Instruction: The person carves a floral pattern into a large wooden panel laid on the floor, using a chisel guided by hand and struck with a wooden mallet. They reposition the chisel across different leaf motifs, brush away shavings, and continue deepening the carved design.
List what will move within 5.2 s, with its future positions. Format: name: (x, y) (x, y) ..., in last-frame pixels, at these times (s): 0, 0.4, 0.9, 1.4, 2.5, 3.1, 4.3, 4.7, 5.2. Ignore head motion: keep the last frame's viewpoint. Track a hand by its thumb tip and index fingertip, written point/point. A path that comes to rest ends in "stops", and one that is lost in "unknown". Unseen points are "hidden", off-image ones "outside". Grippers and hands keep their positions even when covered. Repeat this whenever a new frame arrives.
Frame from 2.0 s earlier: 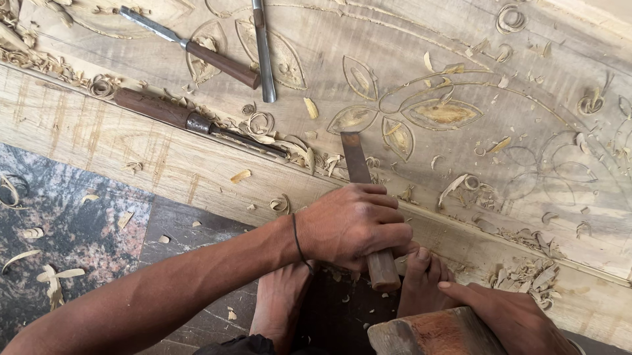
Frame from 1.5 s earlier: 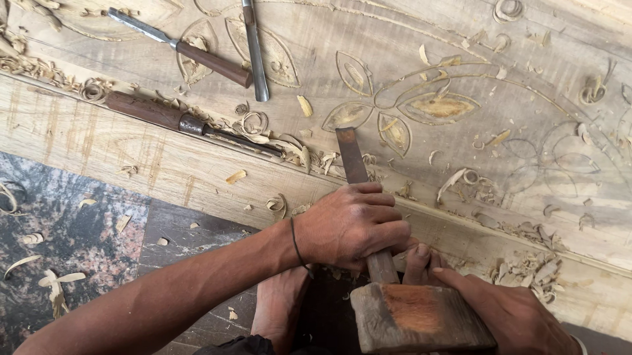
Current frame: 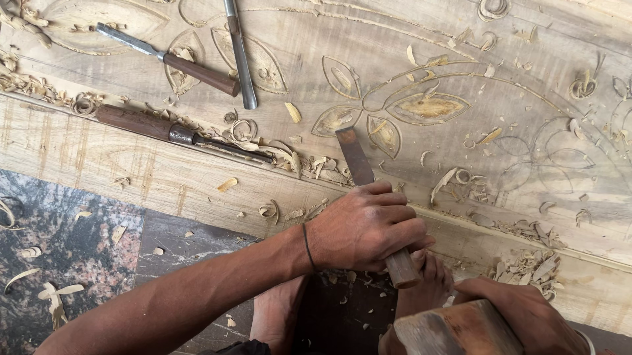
wide flat chisel with dark wooden handle: (375, 207) (377, 208) (382, 205) (386, 198) (413, 190) (419, 184) (426, 177) (429, 175) (437, 165)
wooden block mallet: (454, 333) (443, 317) (459, 320) (474, 325) (536, 294) (554, 305) (558, 303) (525, 272) (539, 260)
left hand: (425, 251)/(408, 238) (428, 251)/(410, 237) (435, 242)/(413, 232) (440, 237)/(422, 220) (470, 227)/(448, 208) (458, 212)/(459, 199) (473, 211)/(473, 190) (471, 202)/(472, 186) (478, 187)/(482, 169)
right hand: (475, 345)/(468, 279) (470, 330)/(469, 274) (468, 319)/(470, 272) (466, 309)/(480, 277) (485, 322)/(498, 269) (484, 332)/(494, 278) (491, 315)/(507, 257) (483, 318)/(498, 267) (493, 313)/(500, 256)

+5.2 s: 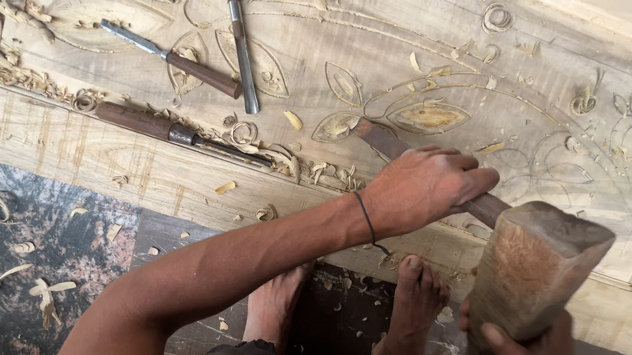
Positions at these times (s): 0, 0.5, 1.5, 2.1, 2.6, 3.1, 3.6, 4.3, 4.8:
wide flat chisel with dark wooden handle: (434, 177) (435, 174) (272, 44) (265, 2) (328, 19) (367, 77) (505, 21) (510, 28) (530, 57)
wooden block mallet: (533, 276) (536, 269) (498, 224) (494, 225) (494, 229) (494, 226) (498, 225) (499, 224) (587, 199)
left hand: (474, 201)/(479, 184) (471, 191)/(472, 179) (309, 35)/outside outside (293, 280)/(304, 256) (291, 287)/(299, 259) (292, 296)/(304, 264) (292, 299)/(305, 265) (287, 299)/(303, 264)
right hand: (486, 328)/(494, 270) (488, 320)/(499, 269) (473, 231)/(479, 244) (471, 231)/(475, 247) (474, 234)/(477, 248) (475, 235)/(478, 249) (478, 239)/(481, 248) (420, 269)/(417, 261) (418, 263)/(419, 255)

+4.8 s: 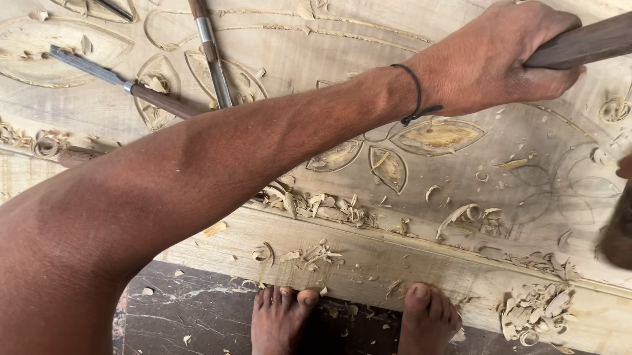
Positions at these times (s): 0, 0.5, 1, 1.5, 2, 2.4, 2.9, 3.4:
wide flat chisel with dark wooden handle: (553, 53) (548, 50) (532, 10) (533, 5) outside outside hidden hidden
wooden block mallet: (618, 227) (600, 224) (591, 230) (596, 223) (596, 221) (596, 219) (596, 217) hidden
left hand: (295, 320)/(308, 284) (295, 316)/(305, 283) (300, 318)/(312, 284) (302, 314)/(313, 284) (544, 30)/(541, 19) (537, 18)/(529, 13) outside outside

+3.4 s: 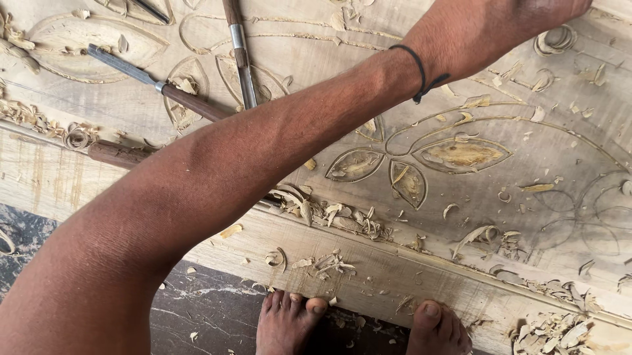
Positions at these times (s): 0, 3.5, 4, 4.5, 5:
wide flat chisel with dark wooden handle: hidden (394, 52) (382, 77) outside (237, 111)
left hand: (567, 0)/outside outside outside outside (244, 91)/(229, 95)

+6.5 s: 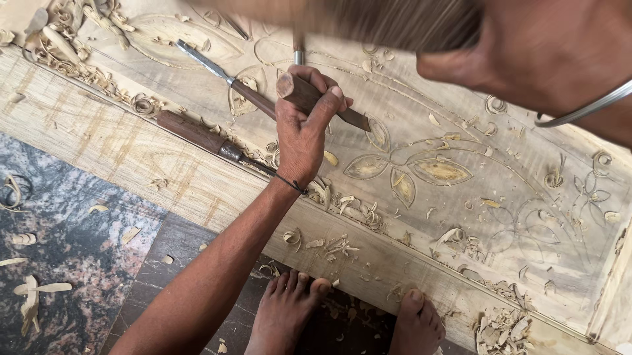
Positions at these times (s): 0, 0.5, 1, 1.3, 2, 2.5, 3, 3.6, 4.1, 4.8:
wide flat chisel with dark wooden handle: (324, 105) (322, 105) (325, 112) (329, 116) (326, 128) (332, 139) (330, 149) (332, 154) (335, 167) (311, 202)
wooden block mallet: (385, 22) (377, 38) (373, 46) (351, 68) (337, 69) (327, 62) (335, 93) (341, 89) (334, 105) (301, 142)
left hand: (337, 93)/(326, 92) (336, 90)/(332, 96) (338, 97)/(333, 102) (343, 107)/(346, 107) (335, 116)/(341, 121) (344, 130)/(334, 132) (340, 142)/(338, 155) (341, 160)/(340, 154) (348, 174)/(347, 176) (345, 195)/(340, 181)
right hand: (409, 294)/(418, 292) (408, 297)/(417, 294) (415, 293)/(417, 295) (408, 296)/(417, 290) (407, 296)/(416, 294) (412, 296)/(413, 297) (411, 294)/(415, 295) (407, 296)/(414, 296) (418, 295)/(404, 298) (410, 296)/(408, 296)

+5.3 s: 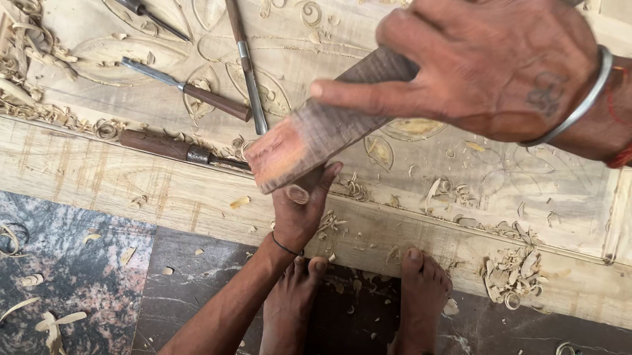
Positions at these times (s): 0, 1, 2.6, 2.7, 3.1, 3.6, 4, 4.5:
wide flat chisel with dark wooden handle: (307, 182) (309, 162) hidden hidden (450, 21) (466, 23) (460, 19) hidden
wooden block mallet: (341, 113) (333, 94) (543, 158) (543, 150) (541, 118) (539, 79) (537, 48) (504, 79)
right hand: (408, 258)/(417, 253) (407, 258)/(414, 255) (415, 266)/(414, 274) (412, 268)/(413, 269) (413, 263)/(415, 257) (414, 267)/(417, 250) (417, 267)/(414, 260) (410, 262)/(414, 263)

